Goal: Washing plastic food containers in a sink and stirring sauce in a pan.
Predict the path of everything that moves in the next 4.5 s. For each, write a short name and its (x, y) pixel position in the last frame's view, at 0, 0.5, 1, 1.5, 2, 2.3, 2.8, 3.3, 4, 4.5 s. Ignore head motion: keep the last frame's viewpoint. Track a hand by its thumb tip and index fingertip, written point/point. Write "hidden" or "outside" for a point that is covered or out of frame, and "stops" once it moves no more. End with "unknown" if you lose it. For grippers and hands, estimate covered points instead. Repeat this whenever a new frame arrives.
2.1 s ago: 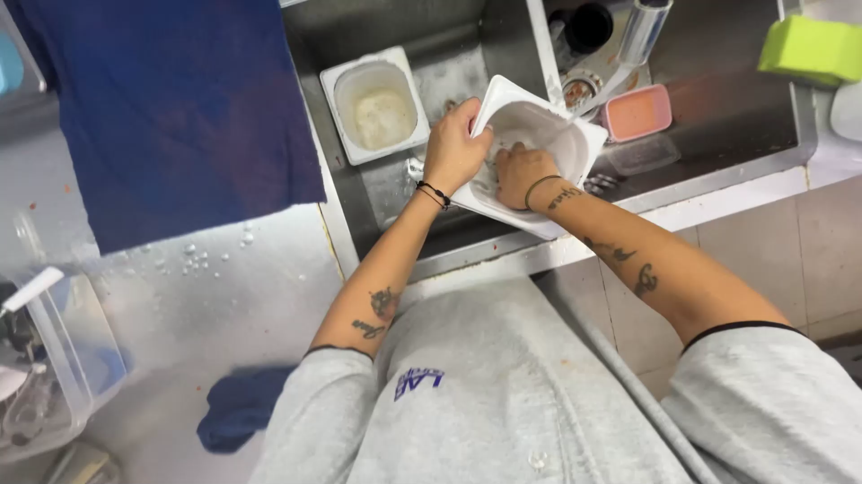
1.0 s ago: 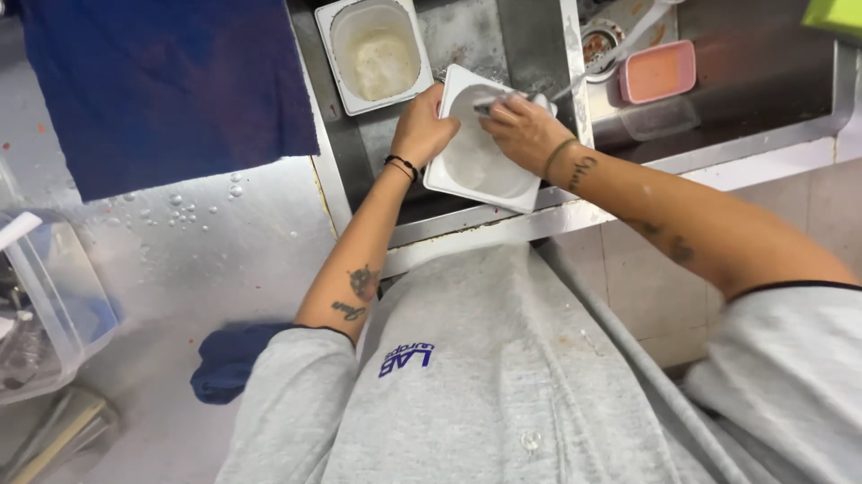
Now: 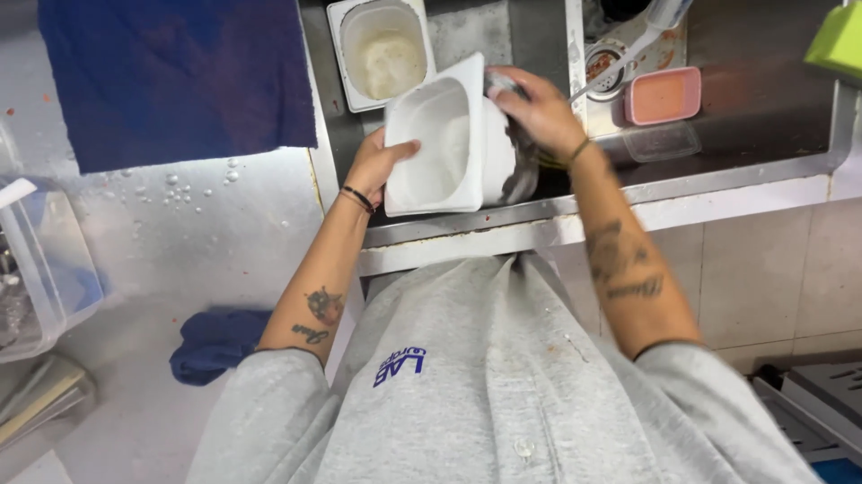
white square container with peeling coating and metal base: (455, 140) (428, 125) (430, 147) (452, 153) stops
white rectangular food container: hidden hidden hidden outside outside outside (600, 113) (461, 66) (433, 54) (420, 18)
soapy dark gray scouring sponge: (504, 89) (502, 132) (622, 130) outside outside outside (708, 82) (445, 60) (432, 103) hidden
left hand: (421, 145)/(411, 129) (400, 124)/(382, 111) (392, 137)/(381, 125) (446, 179)/(422, 197) (722, 177)/(710, 175) outside (522, 146)/(515, 107) (412, 83)/(406, 111) (398, 58)/(400, 61) (401, 76)/(400, 60)
right hand: (492, 96)/(490, 70) (515, 88)/(485, 92) (604, 152)/(622, 105) outside outside outside (705, 89)/(703, 74) (461, 59)/(474, 51) (426, 116)/(434, 89) (442, 77)/(444, 59)

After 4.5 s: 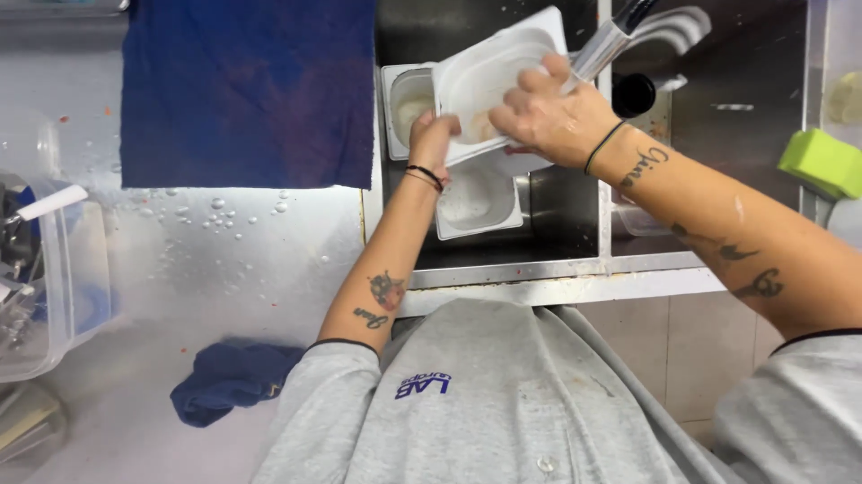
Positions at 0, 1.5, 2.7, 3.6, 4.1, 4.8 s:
white rectangular food container: (498, 86) (494, 129) (471, 133) (513, 152) (495, 145) (470, 100)
left hand: (458, 130)/(458, 117) (468, 173)/(460, 156) (448, 166)/(440, 157) (437, 149)/(436, 119) (452, 127)/(452, 117) (517, 137)/(512, 143)
right hand: (512, 136)/(520, 121) (482, 120)/(514, 118) (472, 121)/(475, 74) (548, 128)/(551, 110) (464, 128)/(472, 115) (548, 10)/(477, 35)

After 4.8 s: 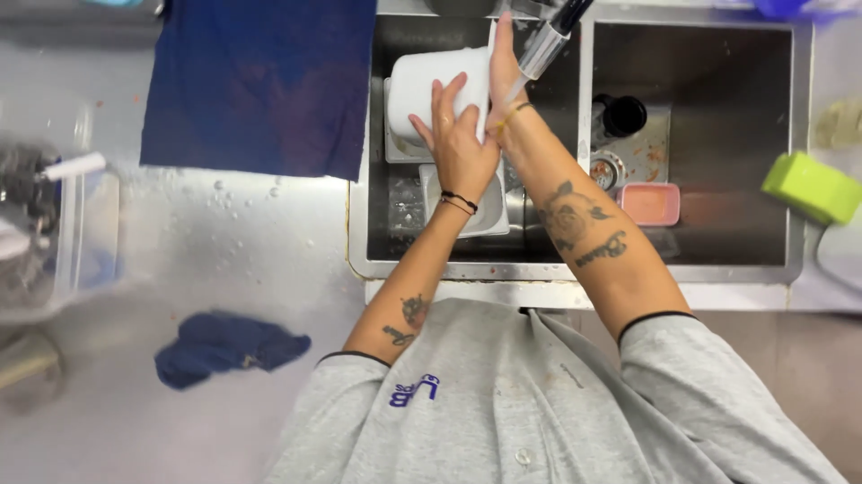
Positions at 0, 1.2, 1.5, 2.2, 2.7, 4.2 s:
white rectangular food container: (442, 91) (438, 99) (454, 86) (444, 103) (450, 147) (460, 68)
left hand: (489, 130)/(483, 135) (429, 133)/(404, 126) (400, 117)/(424, 127) (384, 143)/(423, 139) (396, 158)/(395, 155) (415, 109)/(395, 94)
right hand: (510, 12)/(459, 39) (455, 52)/(447, 51) (472, 167)/(454, 132) (439, 126)/(438, 108) (478, 73)/(476, 90) (459, 149)/(458, 140)

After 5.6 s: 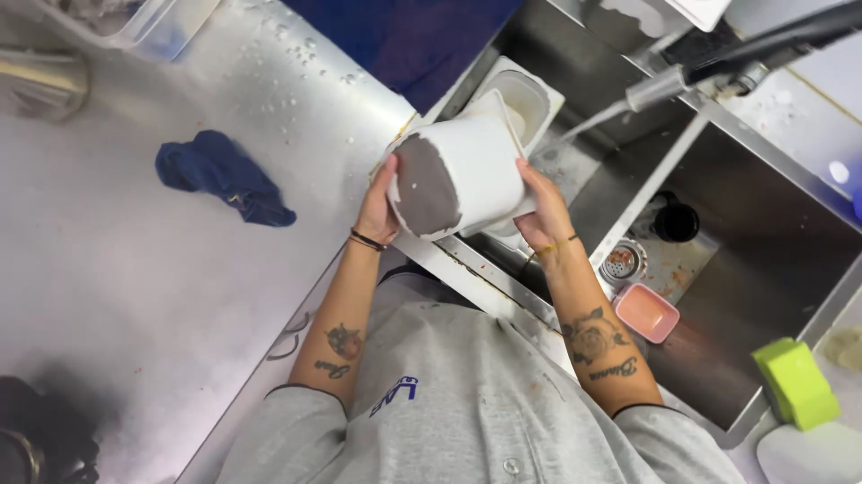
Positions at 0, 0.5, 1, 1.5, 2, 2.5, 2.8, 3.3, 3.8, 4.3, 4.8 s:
white square container with peeling coating and metal base: (509, 235) (509, 235) (509, 235) (515, 198) (540, 187) (605, 155) (632, 134) (545, 126) (586, 89) (584, 55) (569, 81)
white rectangular food container: (458, 172) outside outside stops
left hand: (393, 152)/(415, 147) outside outside (457, 176)/(455, 162) (495, 163)/(490, 148) (589, 86)/(593, 81) (562, 87)/(575, 102) (519, 77)/(511, 92) (615, 76)/(603, 44) (604, 21)/outside (556, 65)/(522, 69)
right hand: (519, 160)/(509, 161) outside (516, 94)/(511, 89) (455, 189)/(476, 187) (583, 185)/(577, 189) (647, 158)/(638, 155) (700, 161)/(686, 146) (592, 113)/(584, 119) (563, 91)/(567, 78) (561, 137)/(538, 106) (537, 156)/(530, 140)

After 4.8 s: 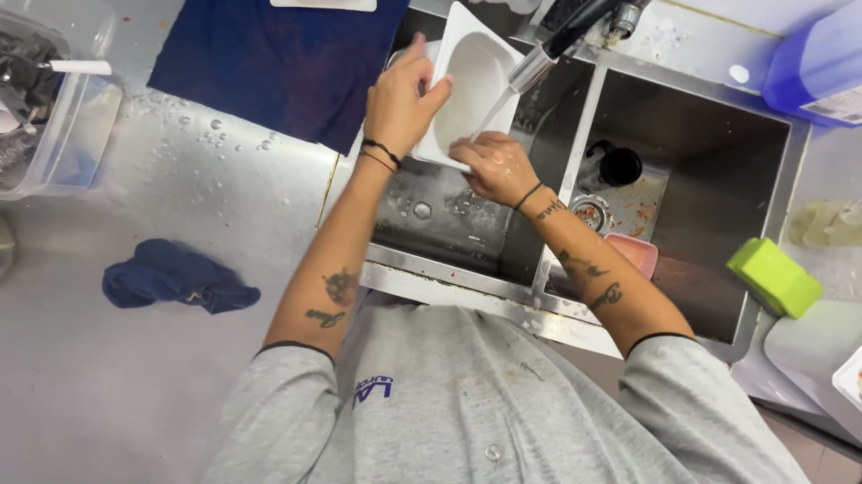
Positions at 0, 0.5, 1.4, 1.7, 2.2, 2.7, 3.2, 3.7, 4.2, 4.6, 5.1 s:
white square container with peeling coating and metal base: (465, 91) (456, 105) (477, 88) (445, 126) (477, 198) (456, 91) (444, 109) (447, 178) (387, 172) outside outside
left hand: (447, 82)/(417, 96) (421, 96)/(400, 104) (446, 113)/(431, 129) (406, 100)/(373, 120) (430, 159)/(426, 175) (424, 86)/(424, 74) (421, 115)/(394, 127) (372, 149)/(408, 155) (306, 186)/(342, 182) outside (337, 120)/(340, 117)
right hand: (465, 166)/(452, 154) (454, 167)/(450, 166) (442, 150)/(446, 148) (458, 187)/(481, 184) (507, 156)/(505, 158) (439, 161)/(424, 123) (441, 168)/(462, 166) (483, 160)/(477, 149) (431, 169)/(467, 135) outside (423, 175)/(428, 151)

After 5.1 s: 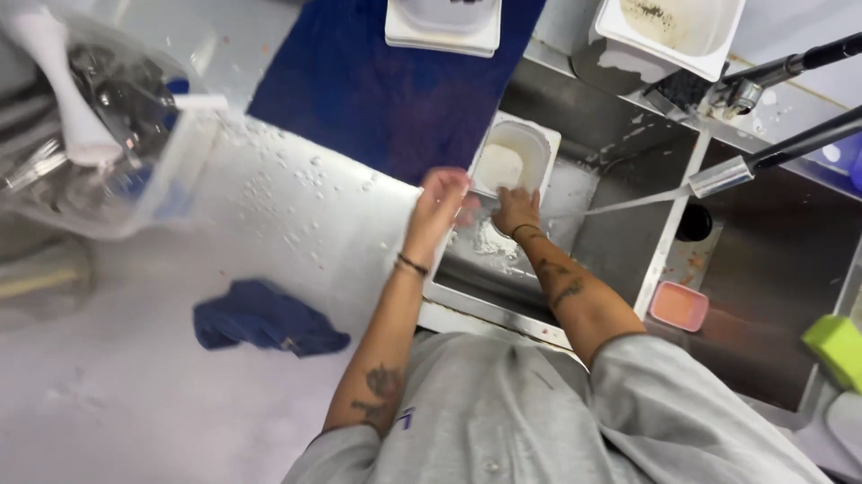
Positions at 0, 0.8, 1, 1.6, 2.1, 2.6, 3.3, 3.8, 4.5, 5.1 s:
white square food container: (513, 160) (598, 223) (589, 235) (631, 216) (597, 193) (561, 226) (627, 164) (635, 166) (592, 183) (587, 182)
left hand: (464, 182)/(464, 176) (572, 212)/(542, 187) (577, 173)/(570, 177) (603, 217)/(600, 184) (519, 179)/(531, 186) (581, 171)/(565, 162) (602, 171)/(532, 126) (598, 182)/(535, 140) (537, 167)/(526, 171) (539, 177)/(517, 191)
right hand: (492, 214)/(499, 190) (640, 234)/(618, 236) (636, 228)/(614, 237) (669, 196)/(644, 195) (641, 185)/(623, 177) (574, 195)/(565, 207) (568, 208)/(577, 190) (575, 217)/(579, 210) (548, 247)/(545, 230) (567, 240)/(569, 228)

